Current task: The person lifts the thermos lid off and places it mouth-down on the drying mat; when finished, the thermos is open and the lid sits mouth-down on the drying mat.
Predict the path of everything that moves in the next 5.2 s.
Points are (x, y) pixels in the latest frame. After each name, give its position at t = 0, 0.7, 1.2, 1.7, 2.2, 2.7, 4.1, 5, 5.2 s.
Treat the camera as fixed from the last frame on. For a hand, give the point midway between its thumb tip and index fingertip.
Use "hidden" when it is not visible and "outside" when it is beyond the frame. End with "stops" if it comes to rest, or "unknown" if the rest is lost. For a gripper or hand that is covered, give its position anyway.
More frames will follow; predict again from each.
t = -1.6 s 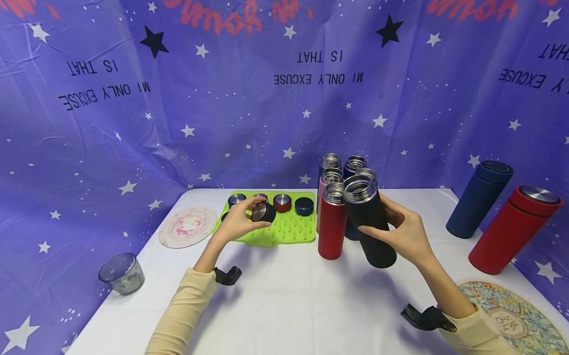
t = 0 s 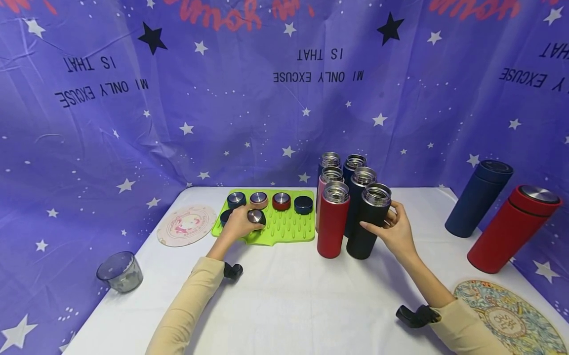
red thermos body: (507, 235) (507, 235) (507, 235) (507, 235) (507, 235) (505, 234) (473, 244) (383, 272) (368, 267)
red lid with steel top: (534, 198) (534, 198) (534, 198) (534, 198) (534, 198) (534, 198) (495, 201) (373, 231) (349, 230)
left hand: (258, 217) (253, 219) (243, 232) (244, 239) (243, 239) (244, 239) (260, 228) (301, 229) (309, 229)
right hand: (372, 213) (372, 212) (384, 221) (433, 228) (515, 225) (526, 222) (479, 227) (376, 255) (355, 253)

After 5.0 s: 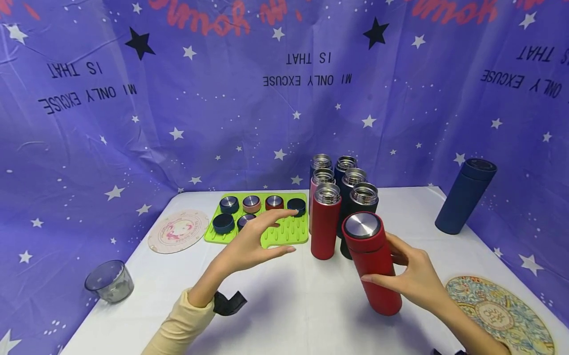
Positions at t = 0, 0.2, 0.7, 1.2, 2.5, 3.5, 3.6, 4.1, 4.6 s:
red thermos body: (375, 271) (360, 267) (338, 258) (337, 254) (345, 242) (344, 240) (343, 240) (341, 250) (345, 242)
red lid with steel top: (364, 231) (340, 231) (301, 231) (295, 238) (295, 228) (293, 227) (293, 228) (295, 237) (294, 230)
left hand: (293, 231) (300, 230) (300, 232) (298, 242) (298, 230) (297, 229) (298, 231) (299, 241) (298, 233)
right hand: (368, 255) (347, 253) (317, 250) (314, 250) (318, 240) (316, 239) (317, 241) stops

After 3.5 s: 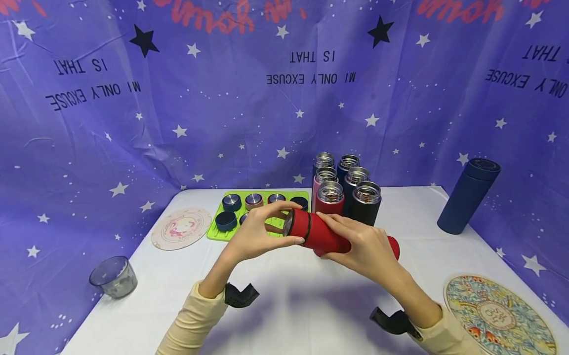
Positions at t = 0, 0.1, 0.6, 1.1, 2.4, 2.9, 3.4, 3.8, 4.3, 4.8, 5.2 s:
left hand: (300, 227) (301, 229) (302, 239) (301, 231) (303, 237) (301, 229) (303, 238) (302, 230) (302, 238) (301, 229) (301, 234)

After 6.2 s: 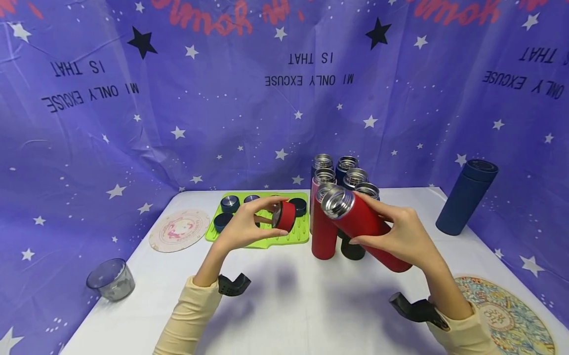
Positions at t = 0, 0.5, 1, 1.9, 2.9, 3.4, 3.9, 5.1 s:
red thermos body: (369, 230) (394, 194) (413, 182) (381, 183) (374, 184) stops
left hand: (285, 218) (279, 214) (278, 216) (279, 220) (280, 220) (267, 222) (251, 234) (237, 243)
right hand: (354, 219) (404, 185) (418, 166) (388, 172) (380, 178) (386, 183) (405, 191) (481, 185)

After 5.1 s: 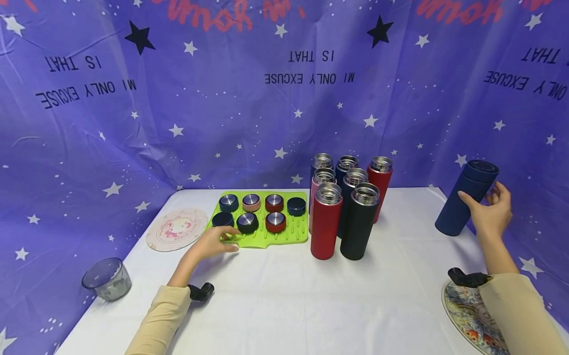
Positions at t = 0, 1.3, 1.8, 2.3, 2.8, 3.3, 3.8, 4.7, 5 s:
navy blue thermos body: (463, 202) (462, 202) (464, 200) (429, 215) (377, 236) (334, 246) (325, 255) (328, 251) (330, 251)
navy blue lid: (481, 171) (480, 171) (483, 164) (439, 175) (379, 193) (321, 205) (299, 218) stops
left hand: (236, 242) (237, 244) (242, 230) (260, 220) (280, 216) (297, 212) (299, 219) stops
right hand: (482, 186) (473, 184) (470, 182) (433, 196) (377, 217) (328, 228) (309, 239) stops

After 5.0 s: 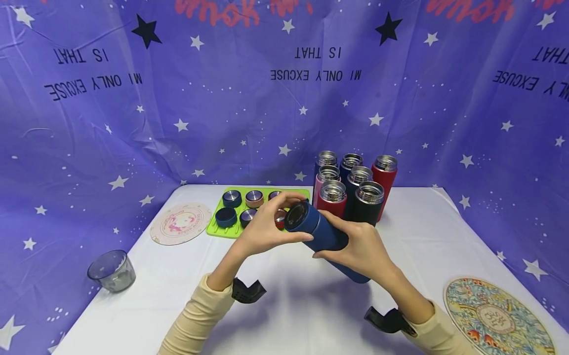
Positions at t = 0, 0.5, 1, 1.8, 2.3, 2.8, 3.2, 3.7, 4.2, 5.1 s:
navy blue thermos body: (334, 248) (339, 253) (339, 252) (339, 247) (343, 253) (342, 246) (346, 253) (344, 246) (347, 254) (345, 243)
navy blue lid: (300, 218) (300, 230) (300, 229) (299, 224) (301, 231) (300, 225) (302, 233) (302, 227) (303, 233) (300, 223)
left hand: (306, 219) (304, 234) (303, 232) (302, 226) (303, 235) (303, 227) (303, 235) (303, 229) (305, 237) (302, 225)

